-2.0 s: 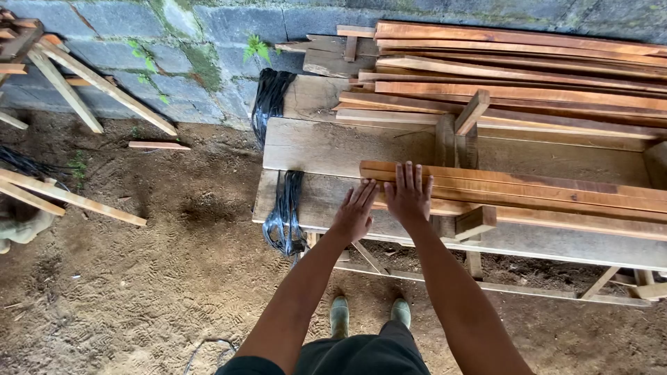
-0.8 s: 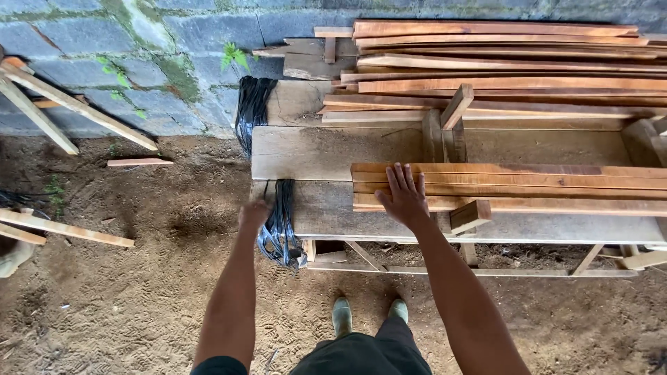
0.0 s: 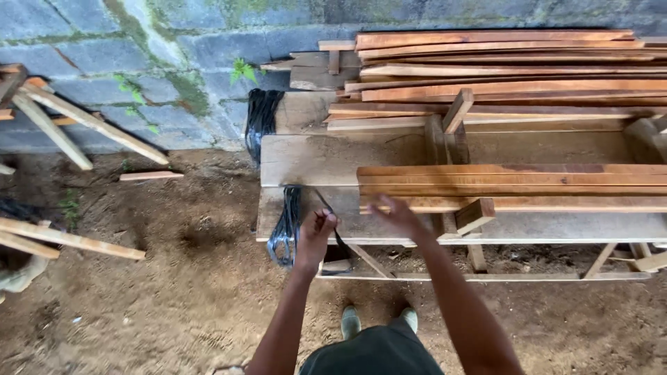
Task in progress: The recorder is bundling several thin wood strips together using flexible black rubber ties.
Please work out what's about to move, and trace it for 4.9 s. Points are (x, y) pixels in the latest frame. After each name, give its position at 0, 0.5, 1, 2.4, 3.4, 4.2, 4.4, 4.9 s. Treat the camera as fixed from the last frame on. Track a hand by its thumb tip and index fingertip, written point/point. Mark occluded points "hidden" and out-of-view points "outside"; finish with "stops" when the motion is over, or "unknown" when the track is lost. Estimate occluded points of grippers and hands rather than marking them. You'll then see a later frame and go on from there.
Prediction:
black rubber tie: (332, 216) (367, 216) (420, 215) (525, 185) (525, 164) (517, 171) (504, 177) (508, 175)
left hand: (333, 220)/(332, 218) (380, 225)/(380, 217) (405, 213)/(408, 207) (500, 177)/(500, 172) (517, 235)/(518, 232) (496, 227)/(492, 221) (486, 233)/(483, 226) (505, 244)/(515, 235)
right hand: (374, 211)/(373, 201) (385, 239)/(379, 225) (491, 240)/(487, 236) (585, 204)/(582, 201) (510, 159)/(506, 160) (509, 169)/(509, 176) (512, 167)/(510, 172) (510, 170)/(512, 169)

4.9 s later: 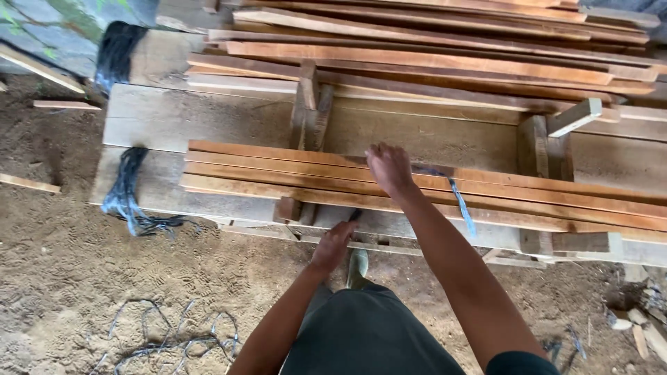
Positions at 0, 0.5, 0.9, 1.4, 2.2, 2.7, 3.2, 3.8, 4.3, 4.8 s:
black rubber tie: (367, 160) (368, 181) (360, 192) (344, 172) (342, 171) (343, 165) (342, 167) (341, 169) (339, 173) (334, 170)
left hand: (349, 233)/(360, 226) (331, 256)/(339, 251) (318, 261)/(333, 241) (326, 243)/(333, 240) (345, 160)/(347, 154) (344, 137)/(345, 136) (349, 141)/(347, 137) (354, 144)/(352, 144) (352, 152)/(355, 169) (348, 143)/(355, 146)
right hand: (371, 155)/(374, 154) (355, 219)/(350, 215) (360, 227)/(342, 220) (352, 156)/(341, 150) (359, 116)/(352, 116) (359, 127)/(358, 124) (357, 139)/(362, 136) (363, 134)/(362, 140) (372, 153)/(366, 149) (364, 160)/(357, 154)

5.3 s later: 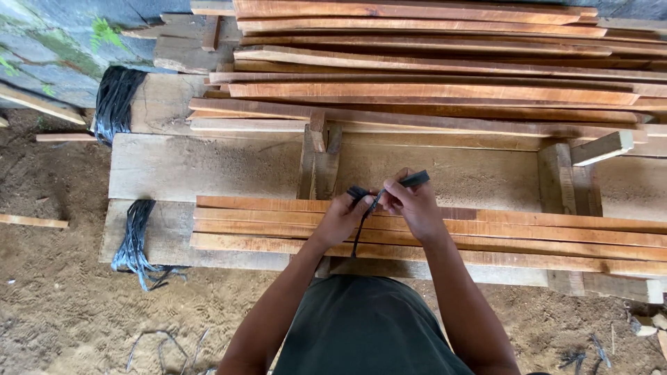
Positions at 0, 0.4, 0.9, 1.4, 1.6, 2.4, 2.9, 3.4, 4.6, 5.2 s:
left hand: (372, 199)/(376, 208) (371, 199)/(373, 202) (360, 187)/(365, 189) (355, 182)/(362, 188) (360, 183)/(364, 183) (359, 194)/(360, 199) (358, 191)/(359, 189) (354, 182)/(356, 190) (355, 191)/(364, 208) (347, 208)/(358, 224)
right hand: (386, 183)/(391, 186) (376, 201)/(372, 189) (381, 181)/(386, 189) (391, 169)/(384, 180) (380, 178)/(382, 176) (365, 173)/(370, 178) (372, 157)/(378, 167) (367, 190)/(361, 184) (365, 160)/(366, 167) (352, 157)/(355, 168)

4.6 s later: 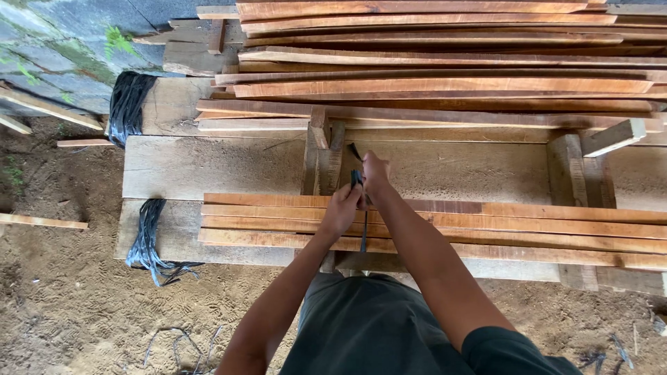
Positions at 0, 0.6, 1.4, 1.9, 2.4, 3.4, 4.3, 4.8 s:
left hand: (358, 186)/(367, 203) (350, 203)/(361, 219) (348, 210)/(356, 225) (353, 225)/(363, 226) (347, 214)/(358, 230) stops
right hand: (368, 156)/(370, 163) (355, 153)/(358, 164) (358, 154)/(360, 170) (352, 162)/(355, 175) stops

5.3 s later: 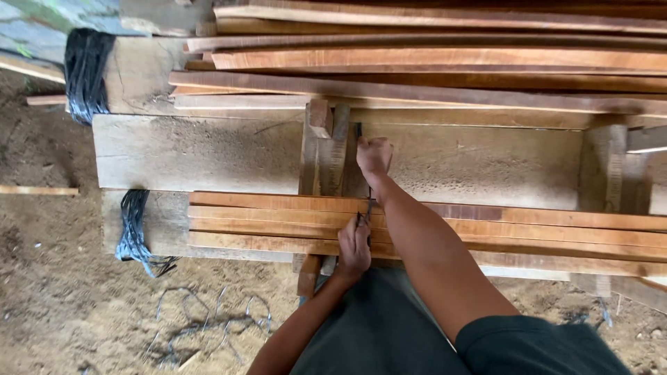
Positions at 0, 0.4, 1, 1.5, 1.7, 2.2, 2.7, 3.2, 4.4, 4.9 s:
black rubber tie: (369, 206) (370, 204) (372, 213) (373, 215) (376, 225) (375, 225) (377, 217) stops
left hand: (360, 219)/(373, 227) (360, 182)/(359, 178) (361, 150)/(355, 152) (353, 175)/(357, 167) (368, 196)/(360, 213) (377, 190)/(376, 197) (377, 191)/(378, 193) (382, 201)/(377, 196) (369, 198)/(359, 192) (370, 204)/(361, 196)
right hand: (358, 139)/(361, 152) (414, 145)/(409, 158) (387, 233)/(376, 208) (386, 227)/(371, 201) (386, 226)/(371, 201) (383, 230)/(371, 203) (417, 202)/(404, 180) (362, 150)/(354, 127) (380, 211)/(377, 204) (381, 209)/(377, 202)

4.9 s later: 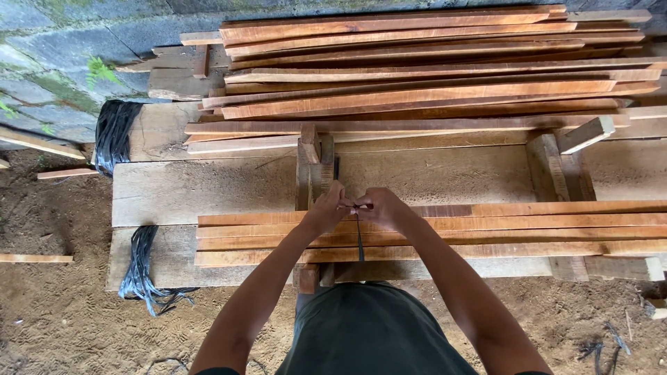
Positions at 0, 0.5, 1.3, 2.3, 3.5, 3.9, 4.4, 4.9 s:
left hand: (350, 209)/(341, 200) (350, 207)/(340, 195) (344, 208)/(340, 195) (353, 212)/(349, 209) (352, 213)/(343, 215) (349, 211)/(347, 216) (355, 221)/(348, 231) (351, 225)/(344, 233)
right hand: (360, 214)/(356, 208) (361, 211)/(356, 208) (356, 208)/(356, 209) (354, 205)/(357, 204) (362, 206)/(358, 203) (358, 201)/(357, 197) (343, 183)/(355, 190) (351, 187)/(355, 193)

